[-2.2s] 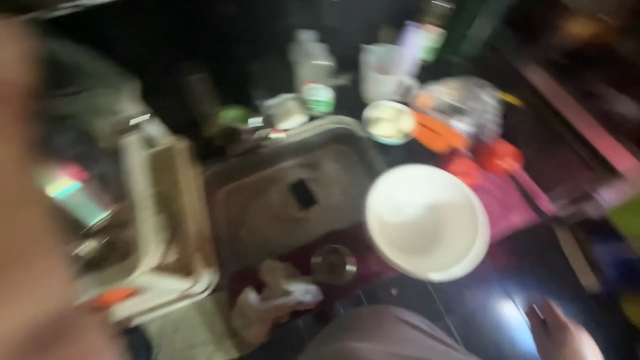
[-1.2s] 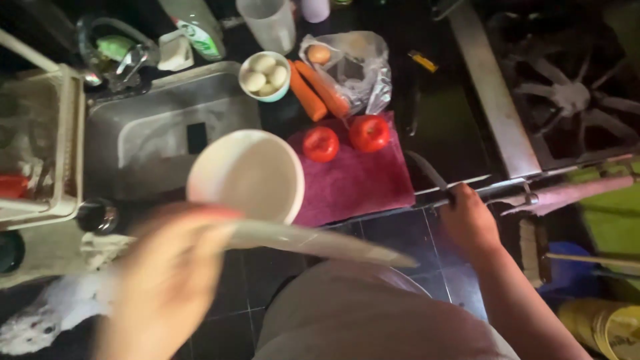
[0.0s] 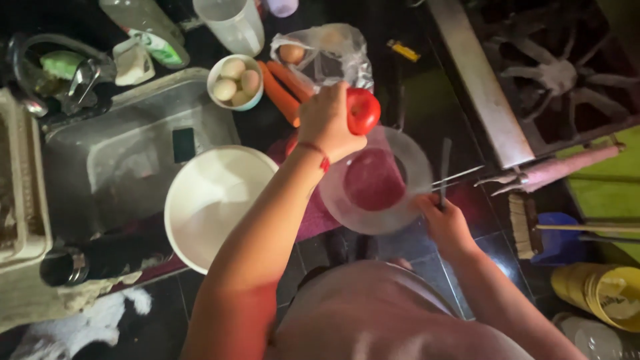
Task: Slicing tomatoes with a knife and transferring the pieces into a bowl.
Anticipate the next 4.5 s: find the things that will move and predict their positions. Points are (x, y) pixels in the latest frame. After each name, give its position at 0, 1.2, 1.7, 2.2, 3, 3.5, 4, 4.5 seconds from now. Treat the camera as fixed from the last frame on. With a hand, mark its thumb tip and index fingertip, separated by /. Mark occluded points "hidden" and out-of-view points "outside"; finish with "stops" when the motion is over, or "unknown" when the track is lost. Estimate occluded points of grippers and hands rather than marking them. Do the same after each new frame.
black-handled knife: (444, 178) (393, 159) (380, 163) (386, 165) (388, 174) (406, 168) stops
red tomato: (359, 111) (373, 163) (371, 162) (368, 160) (355, 172) (371, 186) (366, 188) (365, 184)
left hand: (362, 138)/(348, 94) (394, 181)/(354, 159) (387, 177)/(355, 155) (381, 175)/(350, 154) (371, 181)/(338, 160) (370, 197)/(372, 168) (367, 205)/(362, 167) (381, 195)/(347, 173)
right hand: (421, 201)/(421, 209) (415, 177)/(431, 176) (396, 178)/(410, 178) (417, 187)/(413, 179) (420, 193)/(433, 193) (432, 190)/(442, 186) (434, 191)/(450, 190) (427, 184)/(428, 178)

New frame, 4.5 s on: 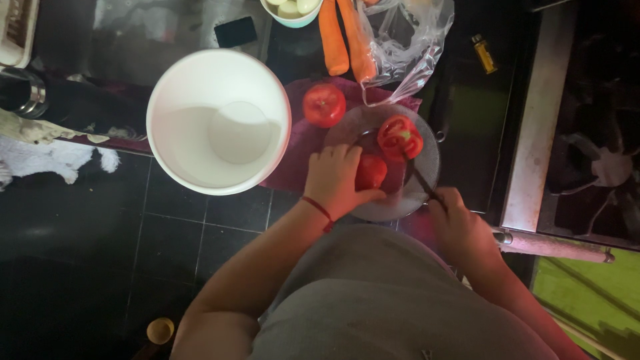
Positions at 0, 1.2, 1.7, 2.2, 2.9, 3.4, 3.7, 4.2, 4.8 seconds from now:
black-handled knife: (421, 181) (389, 171) (384, 173) (394, 184) (393, 192) (394, 182) (402, 188) (394, 189) (409, 189)
left hand: (379, 192)/(358, 152) (376, 190)/(363, 164) (375, 191)/(361, 165) (375, 166)/(381, 161) (375, 162)/(374, 160) (376, 163)/(374, 161) (379, 162)/(378, 163) (381, 137)/(375, 137) (315, 80)/(321, 67)
right hand: (429, 206)/(433, 200) (400, 187)/(397, 196) (392, 201)/(391, 204) (403, 201)/(399, 213) (399, 203)/(397, 202) (402, 197)/(400, 207) (412, 202)/(412, 212) (406, 203)/(403, 212) (426, 213)/(427, 210)

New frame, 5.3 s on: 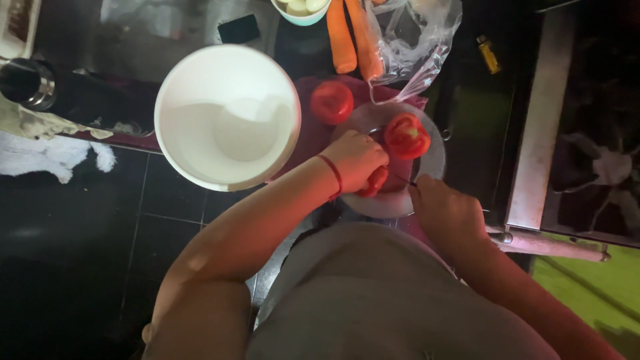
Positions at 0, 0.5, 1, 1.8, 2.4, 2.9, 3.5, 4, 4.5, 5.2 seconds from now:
black-handled knife: (404, 180) (410, 182) (407, 186) (418, 199) (390, 183) (410, 197) (398, 191) (400, 194) (405, 198) (408, 196)
left hand: (365, 182)/(378, 164) (367, 177)/(376, 170) (362, 185)/(373, 174) (365, 179)/(375, 169) (372, 188)/(386, 165) (373, 190)/(391, 164) (385, 187)/(395, 160) (385, 183)/(397, 164) (374, 187)/(390, 166) (383, 179)/(393, 162)
right hand: (411, 190)/(427, 199) (417, 207)/(419, 208) (406, 191)/(416, 205) (431, 229)/(439, 229) (405, 201)/(404, 201) (421, 217)/(428, 217) (396, 196)/(411, 205) (392, 216)/(415, 210) (413, 215)/(424, 213) (425, 224)/(427, 209)

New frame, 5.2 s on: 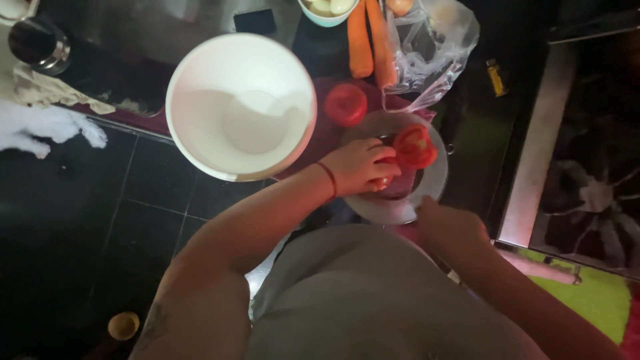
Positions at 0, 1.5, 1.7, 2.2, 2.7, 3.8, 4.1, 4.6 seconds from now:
black-handled knife: (413, 203) (395, 178) (402, 189) (410, 193) (391, 175) (392, 189) (399, 205) (394, 184)
left hand: (390, 184)/(402, 169) (396, 184)/(379, 145) (398, 184)/(377, 146) (387, 192)/(376, 147) (387, 184)/(379, 158) (386, 182)/(379, 158) (385, 181)/(378, 157) (381, 184)/(370, 164)
right hand: (428, 232)/(431, 217) (403, 198)/(408, 203) (415, 218)/(414, 218) (415, 229)/(428, 239) (399, 202)/(410, 214) (395, 209)/(402, 213) (405, 226)/(411, 228) (406, 223)/(417, 228)

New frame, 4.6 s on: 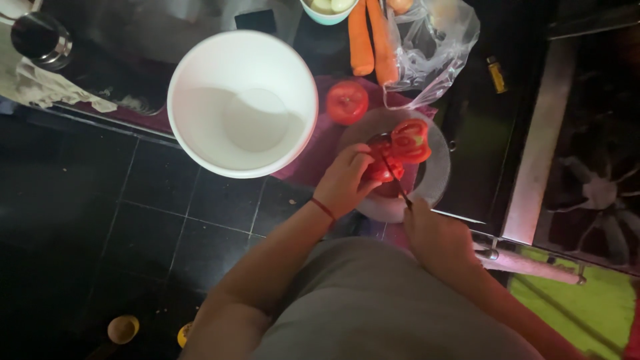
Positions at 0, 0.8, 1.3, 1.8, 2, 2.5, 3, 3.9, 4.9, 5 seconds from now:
black-handled knife: (396, 180) (391, 184) (409, 208) (384, 176) (380, 171) (384, 184) (417, 212) (438, 207) (448, 210) (448, 209)
red tomato: (383, 167) (386, 165) (385, 165) (385, 163) (386, 163) (386, 163) (388, 164) (405, 147) stops
tomato half: (410, 141) (410, 141) (410, 141) (410, 141) (410, 141) (410, 141) (410, 141) (385, 148) (378, 181) (372, 181)
left hand: (383, 179)/(373, 160) (383, 177)/(375, 160) (383, 179)/(373, 157) (383, 177)/(368, 159) (381, 177)/(368, 159) (375, 175)/(370, 159) (381, 179)/(374, 155) (393, 178)/(398, 118) (379, 203)/(384, 158) (371, 203)/(377, 158)
right hand: (408, 218)/(420, 223) (396, 206)/(403, 205) (421, 247)/(431, 239) (390, 207)/(408, 215) (394, 210)/(402, 206) (397, 191)/(401, 202) (423, 242)/(440, 246) (447, 213)/(460, 215) (466, 221)/(461, 199) (467, 221)/(458, 197)

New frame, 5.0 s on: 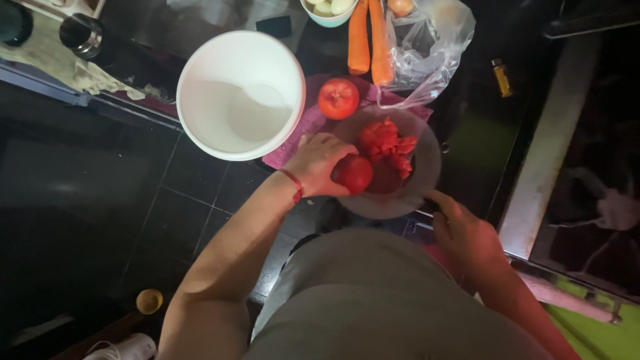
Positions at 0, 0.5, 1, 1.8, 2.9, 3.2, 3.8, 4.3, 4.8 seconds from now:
black-handled knife: (420, 205) (399, 181) (390, 173) (410, 198) (386, 182) (389, 185) (402, 193) (367, 170) (370, 175)
tomato half: (353, 174) (364, 171) (367, 176) (366, 177) (366, 178) (369, 179) (356, 165) (358, 163) (364, 163)
left hand: (348, 194)/(356, 151) (355, 191)/(368, 144) (358, 187)/(375, 159) (357, 186)/(375, 160) (359, 186)/(376, 156) (362, 188)/(386, 167) (361, 186)/(351, 143) (368, 185)/(343, 158) (373, 187)/(351, 160)
right hand: (438, 218)/(432, 194) (426, 209)/(410, 184) (416, 199)/(398, 177) (451, 231)/(428, 208) (404, 207)/(386, 188) (405, 209)/(389, 190) (430, 232)/(414, 204) (392, 201)/(377, 179) (398, 207)/(379, 178)

